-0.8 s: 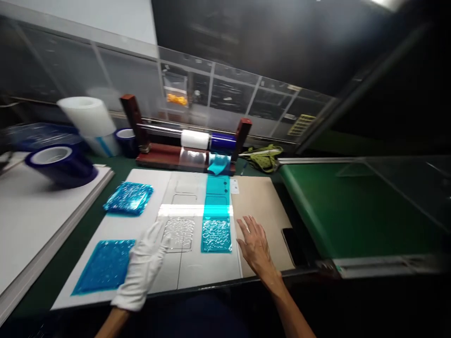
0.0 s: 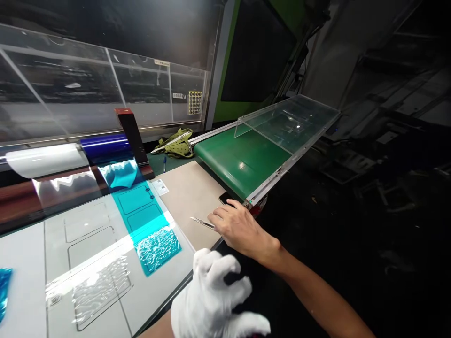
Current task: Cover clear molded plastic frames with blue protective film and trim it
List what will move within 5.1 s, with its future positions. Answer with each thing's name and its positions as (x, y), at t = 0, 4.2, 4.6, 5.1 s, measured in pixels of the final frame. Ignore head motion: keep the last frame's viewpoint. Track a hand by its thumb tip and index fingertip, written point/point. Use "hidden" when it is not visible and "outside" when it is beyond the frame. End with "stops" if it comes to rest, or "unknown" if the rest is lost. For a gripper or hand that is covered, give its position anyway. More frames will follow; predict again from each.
clear molded plastic frame: hidden (253, 140) (231, 160) (73, 135)
clear molded plastic frame: hidden (276, 129) (254, 147) (158, 79)
clear S-shaped plastic sprue: hidden (265, 135) (242, 152) (128, 102)
right hand: (217, 223)/(212, 224) (266, 131)/(269, 134) (246, 145)/(244, 148) (136, 104)/(135, 106)

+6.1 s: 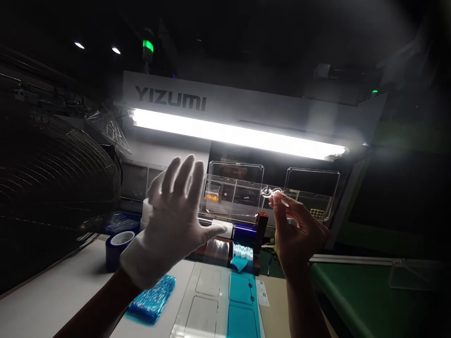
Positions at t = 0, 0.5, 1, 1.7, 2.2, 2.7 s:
clear molded plastic frame: (234, 191) (206, 199) (203, 191) outside outside outside
clear molded plastic frame: (310, 195) (277, 189) (280, 189) outside outside outside
clear S-shaped plastic sprue: (271, 193) (241, 196) (234, 192) outside outside outside
left hand: (225, 223)/(204, 166) (222, 215)/(211, 171) (217, 212)/(200, 165) outside/(220, 298) unknown
right hand: (274, 202)/(277, 195) (317, 229)/(313, 199) (363, 248)/(311, 201) outside outside outside

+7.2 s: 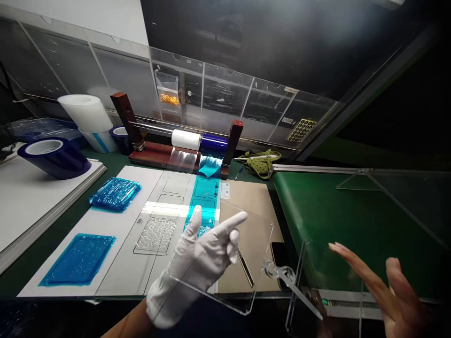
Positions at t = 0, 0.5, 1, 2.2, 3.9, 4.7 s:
clear molded plastic frame: hidden hidden (210, 247) (186, 240) (189, 260) (194, 287)
clear molded plastic frame: hidden hidden (292, 259) (243, 243) (232, 207) (232, 207)
clear S-shaped plastic sprue: hidden hidden (251, 245) (220, 240) (237, 206) (237, 206)
slim metal trimming knife: (246, 269) (246, 269) (246, 269) (246, 269) (243, 253) (222, 283)
left hand: (215, 218)/(239, 214) (148, 197)/(178, 190) (208, 295)/(212, 198) (181, 275)/(195, 223) (185, 296)/(193, 221) outside/(212, 238)

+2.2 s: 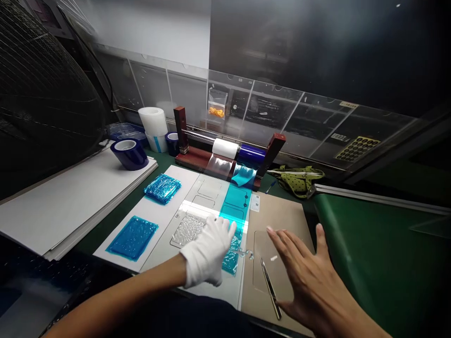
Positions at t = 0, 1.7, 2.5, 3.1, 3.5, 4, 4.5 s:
clear molded plastic frame: (222, 246) (221, 269) (228, 296) (247, 299) (229, 262) (216, 268) (204, 236)
clear molded plastic frame: (276, 266) (261, 222) stops
clear S-shaped plastic sprue: (247, 253) (266, 221) (266, 221) (266, 221) (266, 221) (266, 221) hidden
slim metal trimming knife: (271, 288) (273, 276) (256, 303) (265, 314) (279, 284) (276, 289) (276, 289)
left hand: (218, 280)/(232, 231) (222, 303)/(232, 229) outside/(255, 252) outside/(279, 256) (245, 304)/(252, 232) (199, 238)/(237, 260) (185, 253)/(204, 253)
right hand: (277, 289)/(271, 232) (272, 261)/(264, 264) outside/(249, 313) outside/(256, 316) (272, 272)/(276, 278) (213, 300)/(237, 240) (197, 244)/(213, 211)

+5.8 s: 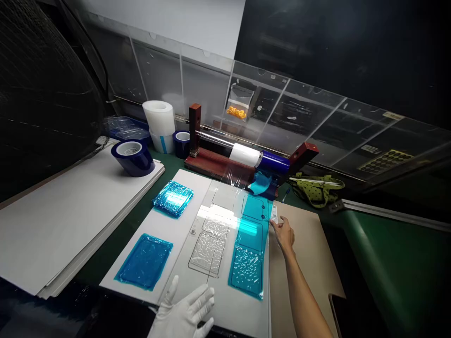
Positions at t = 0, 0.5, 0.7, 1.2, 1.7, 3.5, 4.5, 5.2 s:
clear molded plastic frame: (284, 231) (302, 252) (295, 293) (306, 330) (308, 329) (279, 298) (300, 333) outside
clear S-shaped plastic sprue: hidden (302, 248) (320, 293) outside outside hidden hidden hidden
slim metal trimming knife: (301, 309) (301, 309) (301, 309) (301, 309) (301, 309) (301, 309) outside outside
left hand: (188, 290)/(209, 287) (224, 301)/(237, 281) outside/(272, 268) outside/(364, 325) outside/(358, 321) (310, 308)/(302, 301) outside/(338, 302) outside/(376, 335)
right hand: (273, 220)/(280, 217) (318, 252)/(305, 248) (359, 319)/(335, 304) outside outside outside outside outside

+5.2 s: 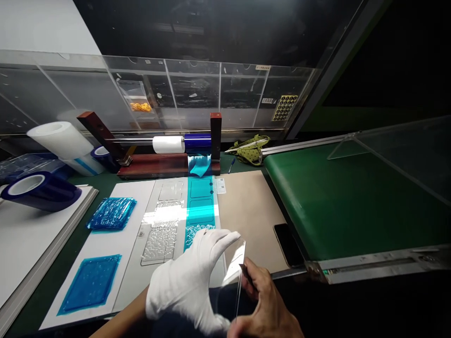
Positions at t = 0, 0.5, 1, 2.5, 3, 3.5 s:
clear molded plastic frame: (227, 280) (257, 286) (246, 255) (198, 240) (166, 244) (150, 230)
slim metal trimming knife: (247, 279) (268, 299) (280, 268) (266, 267) (266, 267) hidden
left hand: (225, 334)/(238, 235) outside/(276, 246) (251, 286)/(254, 221) (216, 260)/(199, 214) unknown
right hand: outside/(236, 266) outside/(256, 295) (275, 261)/(271, 257) (267, 321)/(264, 313) (177, 268)/(179, 230) (167, 233)/(163, 205)

